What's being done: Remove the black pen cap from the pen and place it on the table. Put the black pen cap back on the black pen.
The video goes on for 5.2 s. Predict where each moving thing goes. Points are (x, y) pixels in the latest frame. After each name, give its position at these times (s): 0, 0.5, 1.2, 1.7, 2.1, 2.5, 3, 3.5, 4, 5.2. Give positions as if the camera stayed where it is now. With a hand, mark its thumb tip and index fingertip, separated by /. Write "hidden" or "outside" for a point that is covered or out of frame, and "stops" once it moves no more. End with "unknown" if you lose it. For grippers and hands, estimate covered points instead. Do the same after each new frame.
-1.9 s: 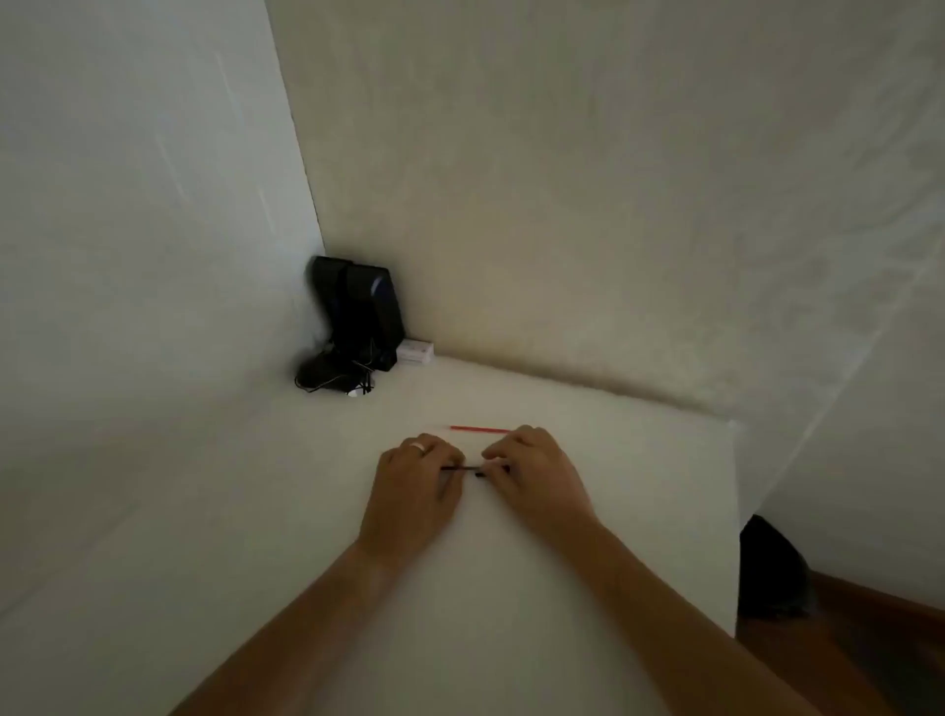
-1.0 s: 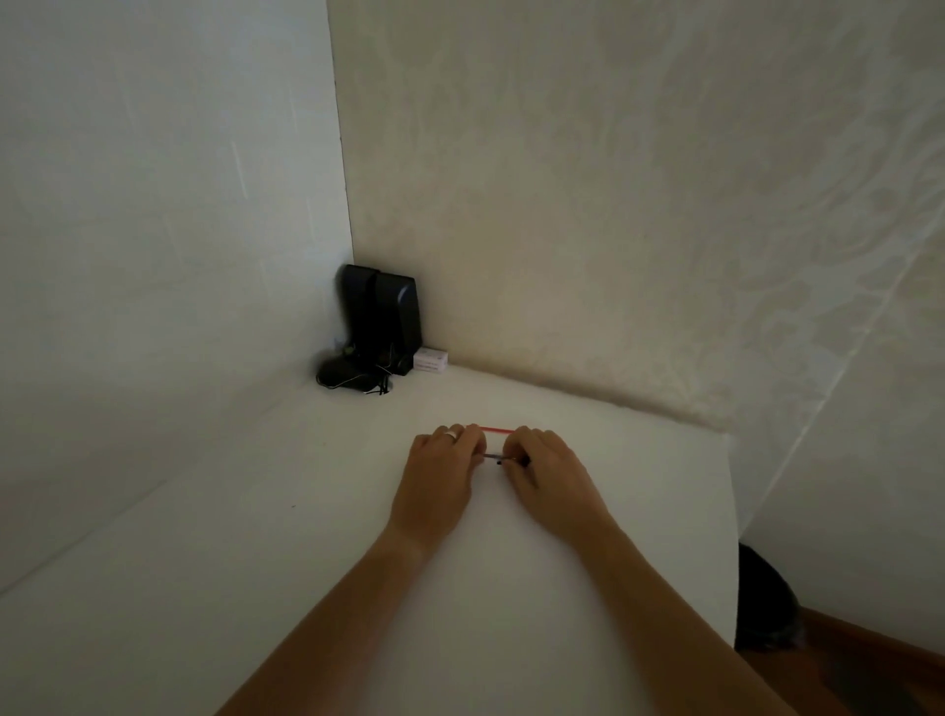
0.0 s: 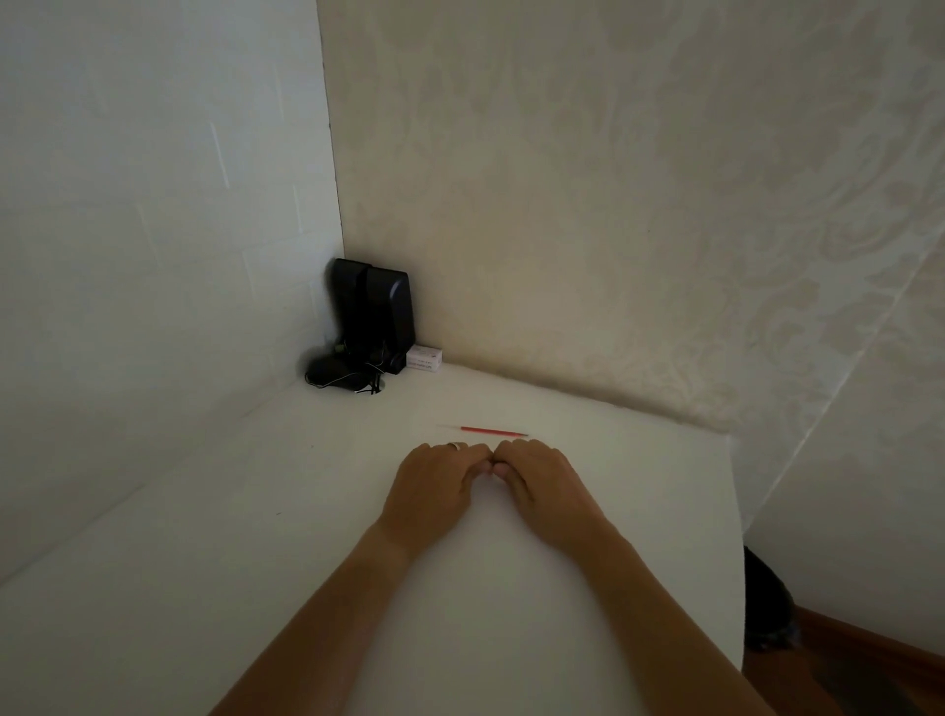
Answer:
black pen cap: (500, 461) (498, 460) (554, 448) hidden hidden hidden hidden hidden hidden hidden
left hand: (481, 454)/(482, 468) (476, 454)/(493, 447) (459, 450)/(479, 445) (456, 453)/(480, 446) (451, 458)/(480, 459) (453, 456)/(476, 467) stops
right hand: (500, 460)/(495, 473) (507, 453)/(498, 463) (562, 449)/(560, 448) (514, 441)/(505, 444) (515, 446)/(515, 468) (507, 448)/(509, 460) (502, 453)/(506, 448) (505, 456)/(506, 449) (510, 449)/(509, 463) (507, 448)/(505, 457)

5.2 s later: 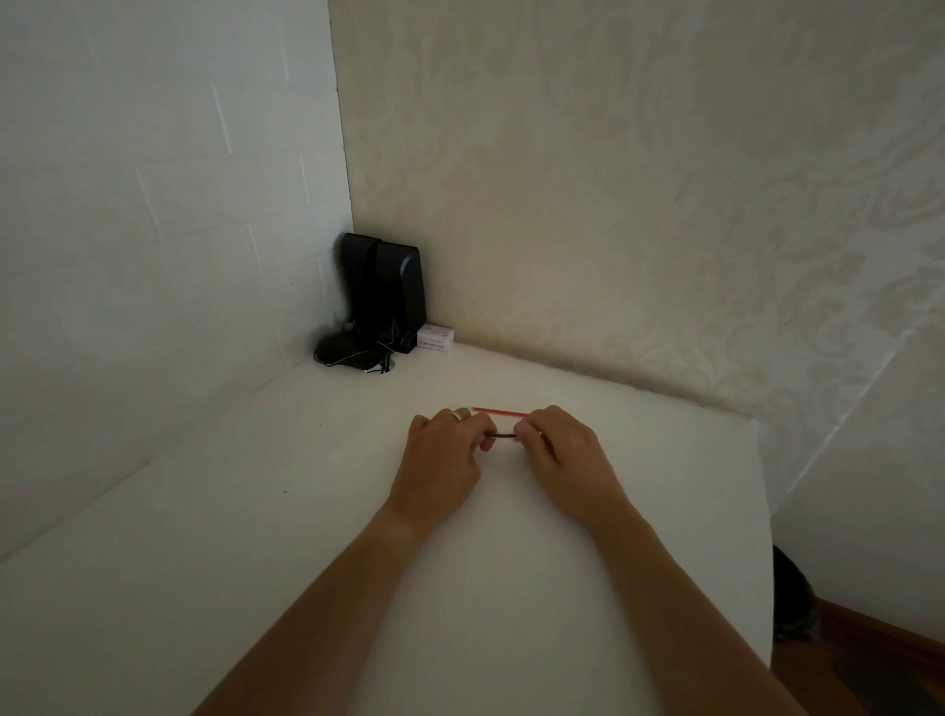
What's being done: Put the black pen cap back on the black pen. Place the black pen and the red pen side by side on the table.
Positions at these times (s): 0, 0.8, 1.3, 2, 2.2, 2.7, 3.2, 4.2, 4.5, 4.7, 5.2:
clear pen barrel: (492, 434) (490, 434) (486, 429) (482, 430) (481, 431) (486, 431) (406, 414) (423, 422) (425, 420) (426, 420) (416, 419)
gold pen tip: hidden (521, 435) (549, 418) hidden hidden hidden (550, 435) stops
black ink refill: (498, 435) (496, 435) (496, 429) (492, 430) (493, 430) (498, 432) (510, 413) (493, 434) stops
red ink refill: (499, 412) (499, 412) (499, 412) (499, 412) (499, 412) (499, 412) (499, 412) (499, 412) (499, 412) (496, 406) (527, 412)
left hand: (460, 442)/(486, 446) (463, 440)/(486, 445) (456, 441)/(480, 441) (450, 448)/(477, 443) (450, 452)/(478, 444) (457, 442)/(484, 441) (405, 437)/(424, 427) (418, 444)/(449, 418) (420, 445)/(451, 419) (421, 442)/(451, 415) (413, 446)/(441, 415)
right hand: (520, 429)/(518, 439) (514, 435)/(520, 422) (554, 422)/(549, 414) (558, 433)/(544, 420) (563, 434)/(549, 417) (530, 430)/(525, 427) (565, 419)/(557, 418) (556, 409)/(546, 413) (531, 401)/(518, 404) (530, 402)/(517, 407) (575, 434)/(555, 419)

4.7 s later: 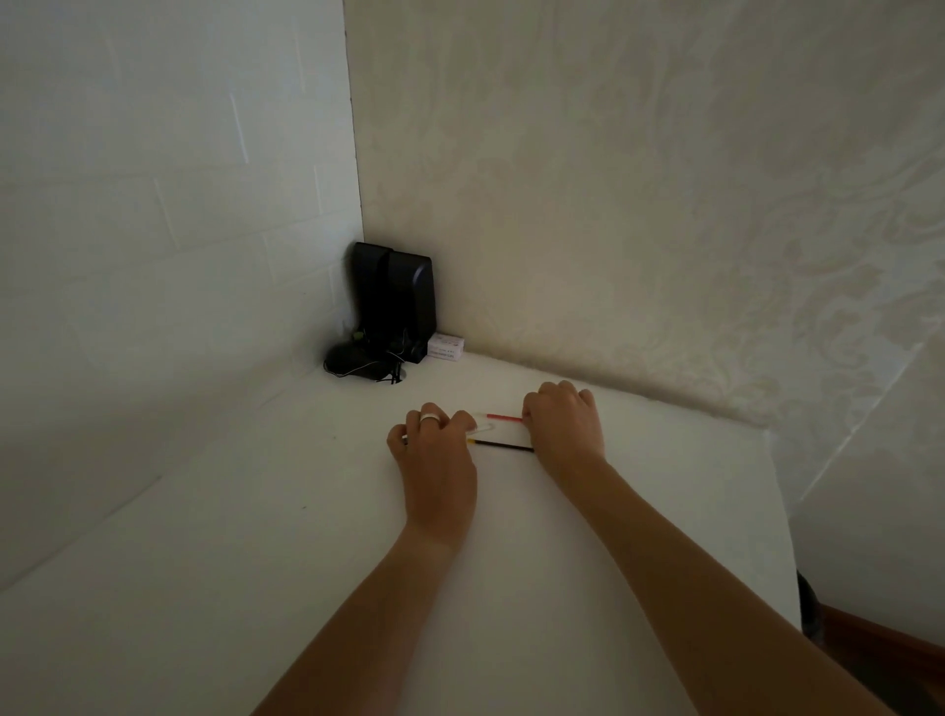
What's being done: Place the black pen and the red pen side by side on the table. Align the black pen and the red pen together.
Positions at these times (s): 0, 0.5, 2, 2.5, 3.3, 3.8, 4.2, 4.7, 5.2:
clear pen barrel: (443, 433) (433, 431) (442, 427) (455, 428) (456, 434) (450, 436) (462, 439) (458, 438) (466, 441)
gold pen tip: (568, 448) (568, 448) (568, 448) hidden hidden hidden (533, 442) (534, 436) (517, 443)
red ink refill: (512, 418) (547, 425) (544, 426) (513, 434) (504, 434) (500, 435) (510, 442) (507, 438) hidden
left hand: (437, 455)/(467, 427) (430, 459)/(458, 428) (460, 429)/(467, 432) (483, 429)/(488, 429) (483, 433)/(489, 433) (477, 436)/(483, 434) (490, 438)/(495, 439) (486, 436)/(493, 436) (496, 438)/(501, 441)
right hand: (545, 414)/(532, 418) (593, 446)/(573, 432) (593, 441)/(572, 434) (532, 438)/(523, 418) (547, 431)/(549, 423) (571, 441)/(565, 448) (549, 447)/(539, 439) (546, 436)/(539, 433) (529, 446)/(525, 440)

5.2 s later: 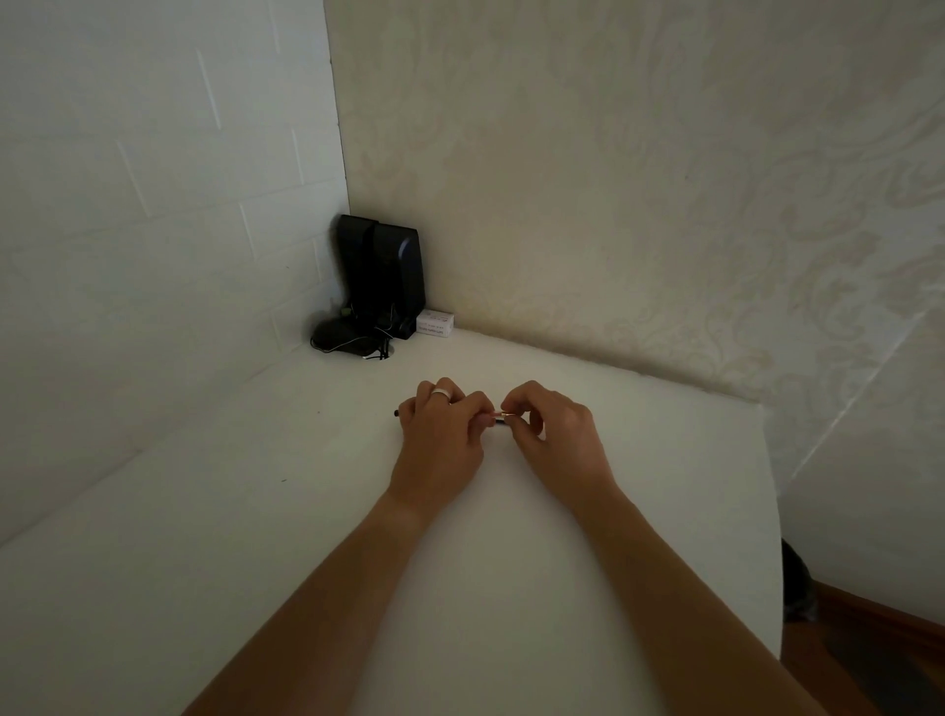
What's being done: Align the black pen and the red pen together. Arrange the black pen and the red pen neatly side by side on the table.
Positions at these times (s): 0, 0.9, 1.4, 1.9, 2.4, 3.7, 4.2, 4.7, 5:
clear pen barrel: (450, 415) (450, 413) (450, 415) (451, 415) (451, 414) (453, 414) (482, 413) stops
black pen cap: hidden hidden hidden (578, 424) (578, 424) (578, 424) (578, 424) (578, 424) (561, 414)
left hand: (481, 412)/(487, 415) (483, 413)/(489, 416) (483, 412)/(487, 414) (484, 415)/(489, 417) (485, 416)/(488, 417) (488, 415)/(494, 416) (456, 410)/(478, 401) (454, 407)/(467, 399) (454, 410)/(470, 401)
right hand: (515, 419)/(510, 414) (506, 416)/(507, 417) (510, 424)/(509, 413) (506, 426)/(506, 421) (505, 424)/(508, 423) (510, 415)/(509, 432) (524, 410)/(520, 418) (586, 406)/(578, 402) (572, 412)/(573, 412)

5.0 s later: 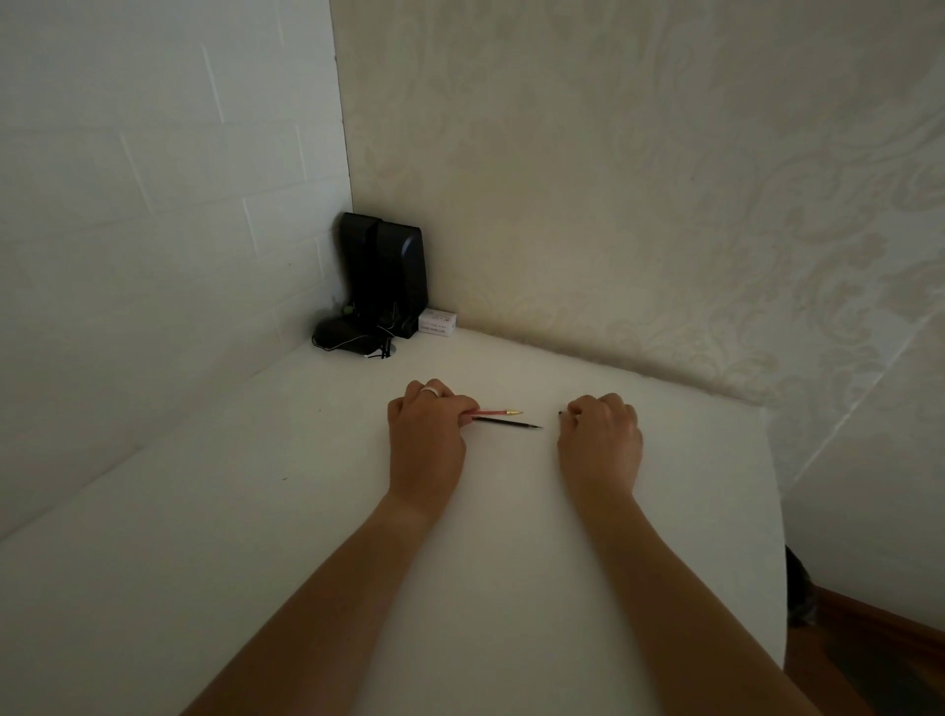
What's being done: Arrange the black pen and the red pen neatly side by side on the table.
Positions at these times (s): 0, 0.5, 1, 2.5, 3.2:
black pen cap: (565, 415) (543, 412) (530, 418) (523, 433) (534, 431)
left hand: (456, 410)/(471, 401) (447, 414)/(471, 401) (454, 414)/(477, 401) (490, 425)/(503, 422) (444, 419)/(462, 415)
right hand: (574, 412)/(575, 412) (544, 415)/(533, 405) (530, 417)/(520, 409) (514, 429)/(508, 430) (540, 431)/(535, 428)

